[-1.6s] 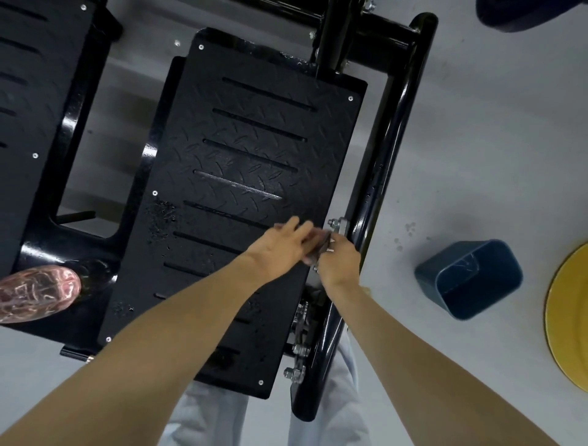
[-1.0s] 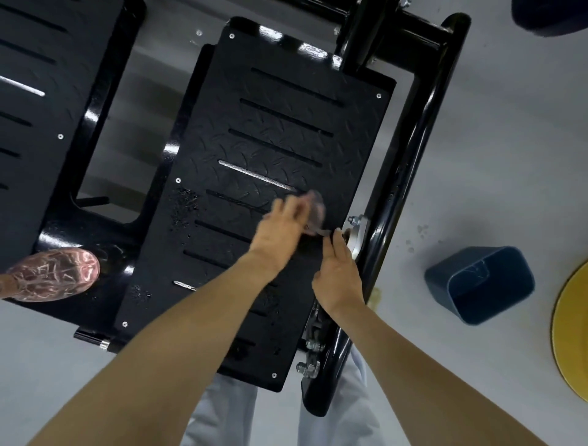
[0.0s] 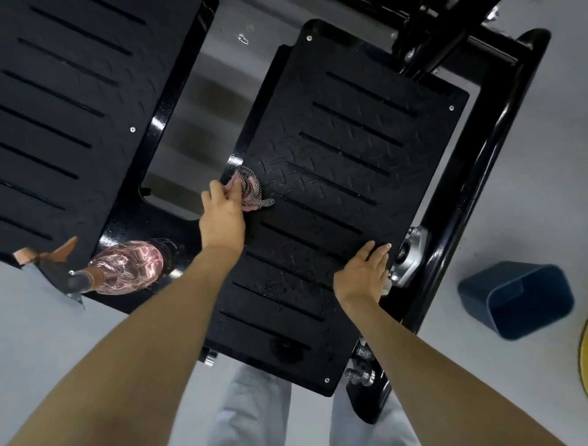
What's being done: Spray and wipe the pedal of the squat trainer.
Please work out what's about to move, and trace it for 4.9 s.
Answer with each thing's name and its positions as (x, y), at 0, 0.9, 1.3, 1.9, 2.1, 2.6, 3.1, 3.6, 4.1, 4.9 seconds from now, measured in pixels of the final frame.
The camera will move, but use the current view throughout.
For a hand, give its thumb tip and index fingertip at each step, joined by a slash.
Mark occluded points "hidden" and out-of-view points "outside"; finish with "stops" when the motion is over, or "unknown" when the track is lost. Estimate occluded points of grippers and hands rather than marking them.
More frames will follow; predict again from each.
pink and grey wiping cloth: (246, 189) (318, 220) (285, 201) (388, 216) (388, 273) (372, 269) (238, 225) (211, 223) (268, 276) (271, 271)
left hand: (227, 214)/(232, 180) (295, 237)/(307, 200) (268, 233)/(268, 195) (361, 231)/(383, 203) (360, 274)/(396, 258) (346, 288)/(368, 255) (226, 254)/(221, 216) (192, 255)/(202, 215) (237, 291)/(257, 261) (254, 300)/(258, 261)
right hand: (342, 271)/(377, 242) (350, 281)/(385, 245) (354, 303)/(376, 269) (345, 329)/(361, 293) (359, 336)/(370, 307) (371, 342)/(376, 312) (353, 333)/(366, 298) (342, 330)/(364, 298) (345, 332)/(363, 299) (364, 340)/(368, 306)

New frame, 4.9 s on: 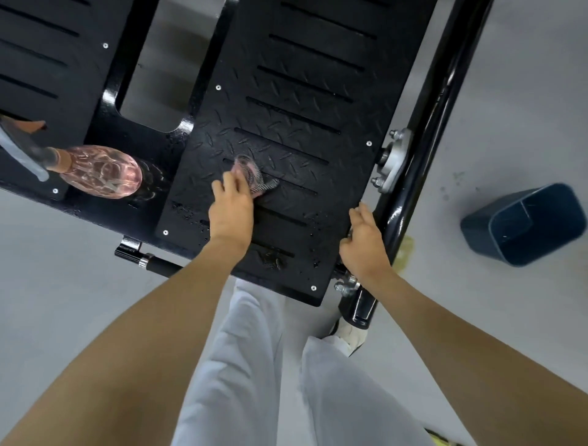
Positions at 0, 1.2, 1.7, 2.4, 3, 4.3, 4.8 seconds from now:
pink and grey wiping cloth: (250, 177) (302, 243) (259, 216) (298, 203) (243, 170) (178, 210) (301, 273)
left hand: (234, 207)/(235, 165) (268, 247)/(303, 220) (233, 241)/(262, 206) (276, 221)/(293, 187) (228, 202)/(232, 158) (170, 246)/(165, 206) (268, 294)/(282, 264)
right hand: (349, 240)/(353, 209) (350, 269)/(345, 252) (315, 267)/(331, 243) (309, 269)/(329, 240) (313, 274)/(329, 246) (321, 285)/(336, 253) (341, 272)/(348, 256)

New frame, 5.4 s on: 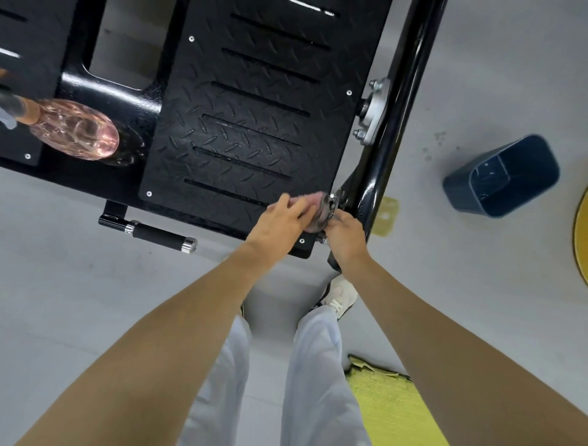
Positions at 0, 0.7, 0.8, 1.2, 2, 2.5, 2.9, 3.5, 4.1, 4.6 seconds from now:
pink and grey wiping cloth: (317, 211) (280, 253) (242, 240) (271, 251) (182, 176) (260, 205) (225, 198) (238, 160) (229, 163) (206, 112)
left hand: (286, 230)/(314, 198) (244, 265)/(268, 253) (207, 259)/(239, 237) (247, 265)/(276, 237) (159, 192)/(176, 160) (246, 219)/(252, 189) (195, 216)/(221, 178) (238, 169)/(222, 151) (204, 173)/(224, 140) (190, 131)/(191, 101)
right hand: (328, 230)/(318, 216) (318, 252)/(314, 228) (311, 252)/(308, 226) (286, 245)/(290, 224) (239, 239)/(247, 214) (297, 231)/(308, 202) (300, 223)/(304, 186) (308, 210)/(312, 174) (301, 209)/(309, 175) (300, 191)/(310, 154)

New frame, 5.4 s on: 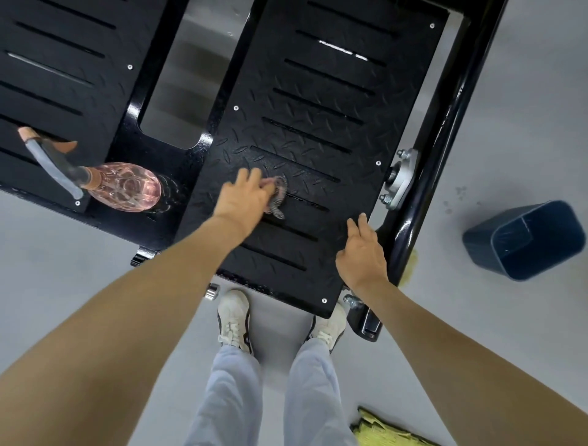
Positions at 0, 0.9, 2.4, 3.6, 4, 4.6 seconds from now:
pink and grey wiping cloth: (274, 194) (339, 182) (352, 154) (367, 124) (291, 100) (316, 74)
left hand: (249, 202)/(268, 172) (327, 197)/(329, 172) (332, 163)/(348, 136) (349, 131)/(360, 108) (275, 105)/(289, 81) (303, 84)/(304, 59)
right hand: (344, 249)/(353, 215) (343, 234)/(348, 196) (363, 189)/(372, 169) (367, 157)/(367, 142) (364, 133)/(380, 114) (372, 114)/(388, 87)

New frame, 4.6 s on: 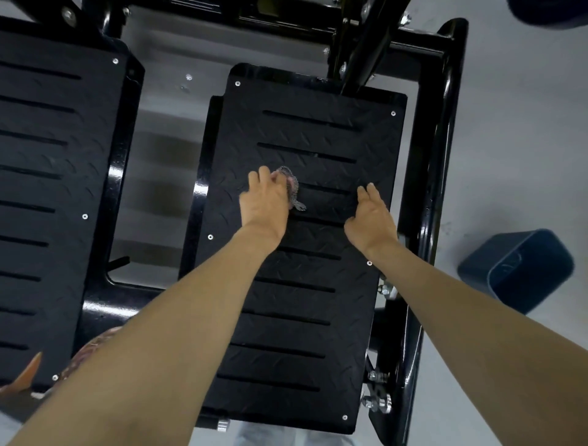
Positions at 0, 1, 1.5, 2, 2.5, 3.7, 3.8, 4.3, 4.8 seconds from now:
pink and grey wiping cloth: (288, 188) (263, 149) (357, 165) (276, 155) (265, 119) (326, 104) (368, 103) (383, 91) (257, 68)
left hand: (276, 201)/(272, 174) (263, 163)/(248, 142) (345, 174)/(347, 149) (256, 161)/(270, 133) (260, 129)/(251, 107) (320, 112)/(320, 85) (361, 105)/(367, 77) (358, 96)/(381, 71) (236, 98)/(242, 60)
right hand: (353, 218)/(363, 183) (345, 216)/(378, 151) (348, 217)/(382, 152) (350, 218)/(383, 151) (353, 215)/(383, 150) (353, 212)/(382, 151) (351, 213)/(382, 152) (361, 202)/(384, 150) (353, 217)/(383, 151)

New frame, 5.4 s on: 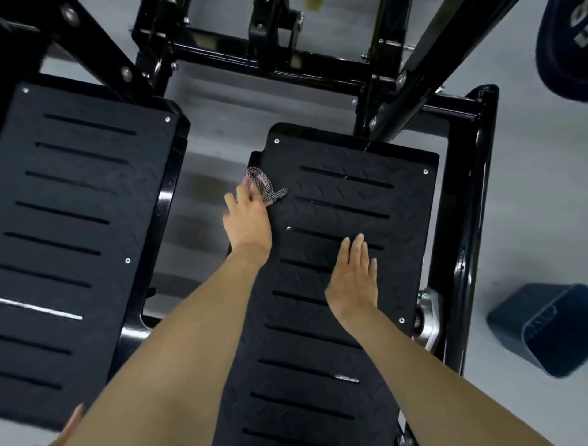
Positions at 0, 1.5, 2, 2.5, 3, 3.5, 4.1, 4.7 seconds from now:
pink and grey wiping cloth: (260, 186) (197, 438) outside outside outside (408, 400) (425, 270) (442, 173)
left hand: (249, 219)/(247, 182) outside/(179, 445) outside outside outside (378, 382)/(382, 380) (406, 267)/(421, 256) (416, 176)/(436, 151)
right hand: (336, 279)/(352, 235) outside/(305, 403) outside/(342, 425) outside/(389, 437) outside/(421, 443) outside/(438, 401) (443, 302)/(491, 271) (468, 299)/(473, 279)

